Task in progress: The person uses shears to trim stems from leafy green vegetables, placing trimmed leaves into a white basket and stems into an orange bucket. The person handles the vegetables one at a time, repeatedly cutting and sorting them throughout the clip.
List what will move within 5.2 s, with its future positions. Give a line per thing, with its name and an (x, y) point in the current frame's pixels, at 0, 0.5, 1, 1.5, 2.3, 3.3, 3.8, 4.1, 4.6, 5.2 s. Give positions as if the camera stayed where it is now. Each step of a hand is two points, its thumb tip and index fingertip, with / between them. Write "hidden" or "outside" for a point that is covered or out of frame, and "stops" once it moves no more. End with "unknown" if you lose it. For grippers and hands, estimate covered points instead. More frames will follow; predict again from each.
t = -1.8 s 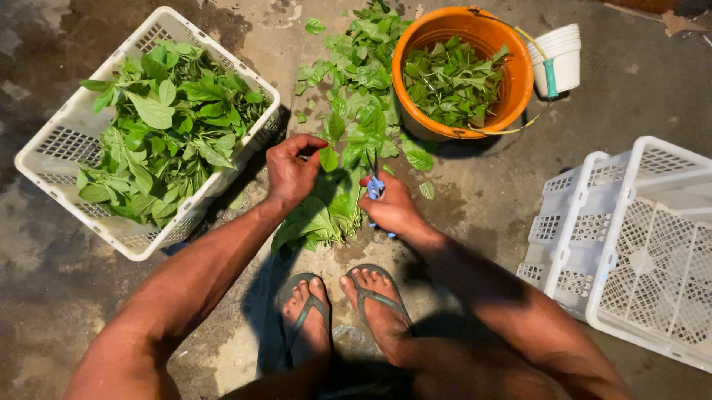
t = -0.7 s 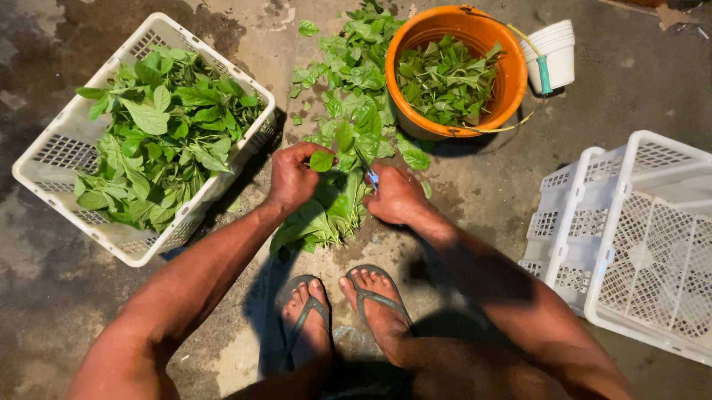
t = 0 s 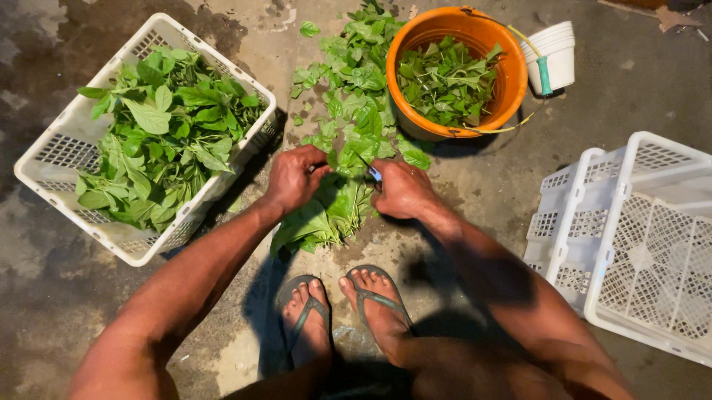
blue-handled shears: (374, 173) (376, 170) (387, 164) (450, 142) (398, 169) (383, 174) (380, 171) (374, 173) (381, 154) (402, 152)
leafy green sprig: (348, 161) (353, 161) (362, 183) (468, 116) hidden hidden hidden hidden hidden hidden
large-leaved green sprig: hidden hidden hidden (352, 202) (348, 191) (326, 121) (318, 103) (332, 109) (368, 130) (343, 145)
left hand: (329, 170)/(326, 164) (338, 173)/(338, 166) (352, 186)/(352, 178) (329, 245)/(342, 239) (329, 171)/(322, 170) (305, 153)/(312, 150) (319, 143)/(325, 144) (327, 145)/(329, 143) (345, 160)/(346, 154) (329, 153)/(332, 143)
right hand: (380, 195)/(376, 177) (376, 188)/(375, 172) (367, 175)/(370, 175) (468, 112)/(451, 120) (383, 169)/(380, 170) (378, 185)/(370, 169) (366, 183)/(367, 166) (356, 183)/(359, 174) (363, 143)/(370, 133) (407, 133)/(394, 138)

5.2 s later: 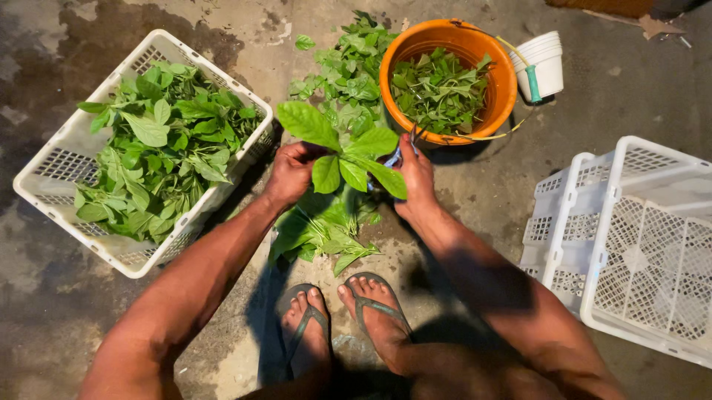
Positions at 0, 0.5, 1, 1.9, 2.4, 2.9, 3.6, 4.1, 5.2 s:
blue-handled shears: (398, 157) (359, 195) (367, 185) (387, 177) (386, 169) (380, 171) (391, 172) (389, 165) (421, 158)
large-leaved green sprig: (340, 151) (332, 142) (355, 149) (340, 144) (339, 145) (357, 147) (356, 149) (357, 172) hidden
left hand: (327, 159)/(330, 150) (317, 148)/(318, 137) (338, 150)/(341, 143) (329, 150)/(332, 143) (330, 158)/(337, 152) (338, 167)/(344, 164) (333, 165)/(340, 172) (337, 168)/(343, 173) (352, 232)/(330, 226)
right hand: (402, 139)/(390, 144) (350, 210)/(353, 191) (356, 190)/(356, 176) (382, 199)/(387, 184) (384, 190)/(387, 177) (383, 191)/(381, 177) (387, 191)/(390, 178) (382, 181)/(379, 168) (419, 142)/(401, 152)

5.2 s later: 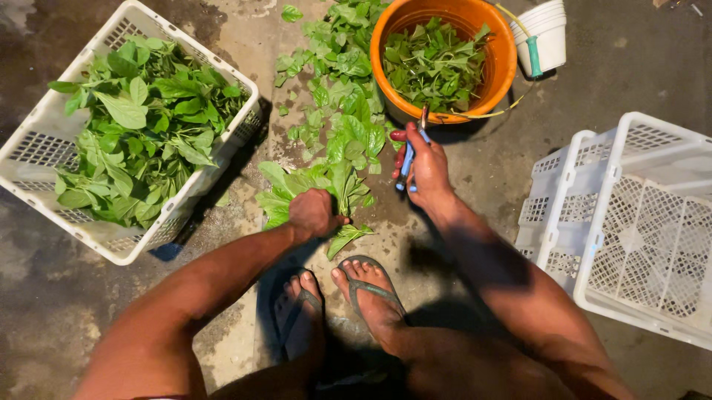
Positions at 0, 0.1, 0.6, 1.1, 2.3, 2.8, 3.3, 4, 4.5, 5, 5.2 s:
blue-handled shears: (415, 142) (409, 144) (395, 161) (390, 168) (374, 168) (380, 159) (369, 174) (368, 173) (375, 179) (368, 174) (370, 173)
leafy green sprig: hidden hidden (337, 182) (329, 176) (351, 156) (345, 155) (344, 143) (341, 144) (341, 144) (350, 150) (350, 149)
left hand: (344, 221)/(322, 215) (343, 221)/(324, 213) (339, 215)/(325, 211) (317, 201)/(307, 202) (338, 189)/(342, 182) (332, 188)/(336, 185) (317, 167)/(316, 162) (324, 163)/(323, 163) (325, 164)/(324, 160) (338, 173)/(337, 165) (337, 171)/(338, 165)
right hand: (412, 126)/(394, 137) (402, 131)/(387, 142) (384, 151)/(374, 159) (376, 162)/(370, 168) (351, 173)/(354, 173) (359, 158)/(362, 159) (367, 196)/(374, 179) (368, 192)/(370, 178) (376, 200)/(373, 187) (370, 195)/(367, 177) (368, 193)/(366, 177)

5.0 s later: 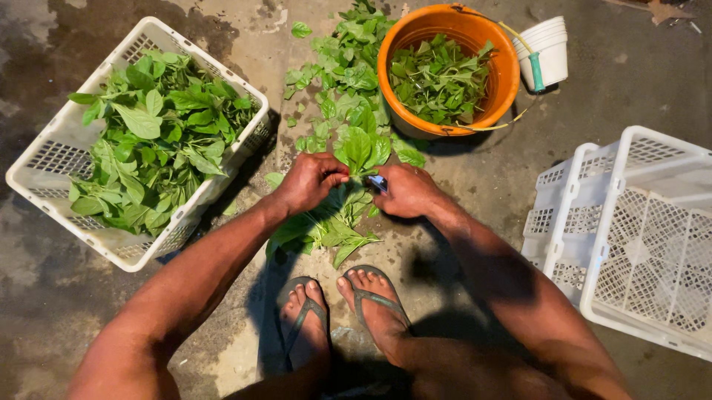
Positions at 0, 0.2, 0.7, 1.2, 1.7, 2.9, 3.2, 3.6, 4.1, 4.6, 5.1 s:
blue-handled shears: (376, 181) (378, 179) (381, 177) (381, 177) (397, 159) (383, 176) (379, 172) (384, 178) (391, 168) (472, 131) (422, 160)
leafy green sprig: (358, 157) (359, 156) (361, 157) (360, 160) (363, 164) (353, 175) (353, 179) (358, 184) (366, 189) (472, 110) hidden
leafy green sprig: (352, 244) (352, 244) (352, 244) (352, 244) (352, 244) (352, 244) (352, 244) (352, 244) (352, 244) (354, 249) (367, 234)
left hand: (346, 179)/(346, 172) (346, 177)/(347, 171) (344, 178)/(347, 172) (340, 176)/(342, 171) (354, 182)/(354, 174) (337, 188)/(340, 185) (339, 189)/(341, 188) (341, 196)/(344, 197) (350, 198)/(353, 193) (371, 247)/(374, 230) (371, 213)/(375, 203)
right hand: (378, 201)/(375, 184) (375, 199)/(374, 184) (381, 193)/(384, 181) (387, 199)/(382, 183) (379, 168)/(385, 165) (385, 195)/(382, 180) (387, 188)/(383, 177) (397, 193)/(378, 171) (375, 182)/(379, 181) (461, 112)/(457, 112) (403, 157)/(402, 157)

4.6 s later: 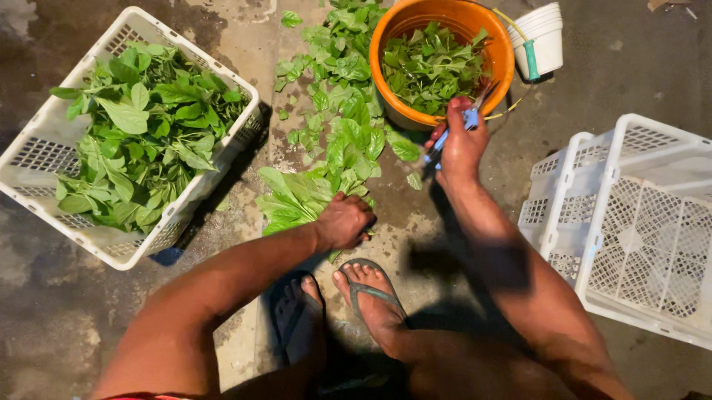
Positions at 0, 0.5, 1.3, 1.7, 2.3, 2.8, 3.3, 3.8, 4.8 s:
blue-handled shears: (465, 120) (414, 150) (394, 161) (385, 167) (371, 172) (371, 158) (388, 145) (380, 148) (382, 156)
leafy green sprig: (347, 242) (359, 227) (316, 182) (310, 132) (330, 128) (335, 134) (341, 142) (343, 152) (343, 156)
left hand: (364, 239)/(367, 222) (363, 205)/(368, 195) (288, 186)/(284, 183) (294, 162)/(299, 157) (303, 143)/(302, 138) (310, 150)/(310, 145) (312, 155)/(314, 154) (315, 166)/(318, 165) (316, 166)/(321, 167)
right hand: (454, 100)/(450, 100) (396, 148)/(394, 147) (376, 164)/(377, 164) (368, 174)/(370, 169) (360, 188)/(367, 177) (359, 178)/(368, 156) (393, 162)/(383, 135) (398, 163)/(383, 141) (387, 178)/(378, 153)

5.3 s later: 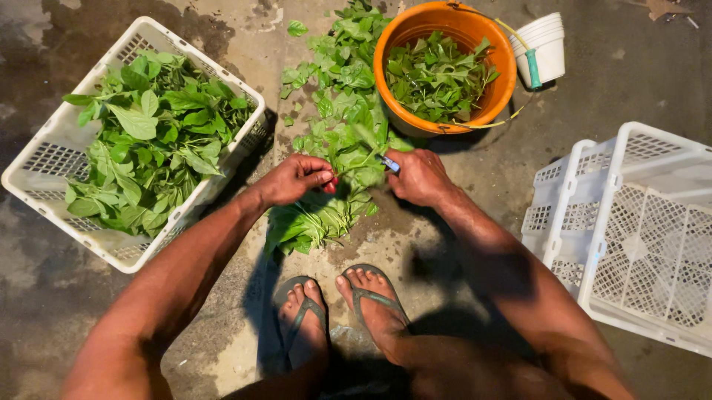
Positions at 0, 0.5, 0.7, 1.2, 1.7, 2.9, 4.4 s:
blue-handled shears: (389, 163) (379, 176) (385, 178) (373, 175) (386, 168) (480, 82) (376, 178)
leafy green sprig: (355, 164) (357, 173) (349, 161) (349, 160) (355, 157) (475, 55) hidden
leafy green sprig: hidden hidden hidden hidden hidden (340, 152) (332, 183)
left hand: (330, 176)/(334, 185) (336, 180)/(340, 190) (328, 161)/(333, 171) (335, 165)/(336, 176) (340, 160)/(341, 170) (317, 144)/(321, 136) (301, 199)/(301, 187)
right hand: (393, 178)/(390, 166) (384, 185)/(379, 177) (391, 188)/(386, 173) (377, 188)/(375, 170) (381, 174)/(385, 168) (460, 64)/(459, 66) (356, 190)/(359, 175)

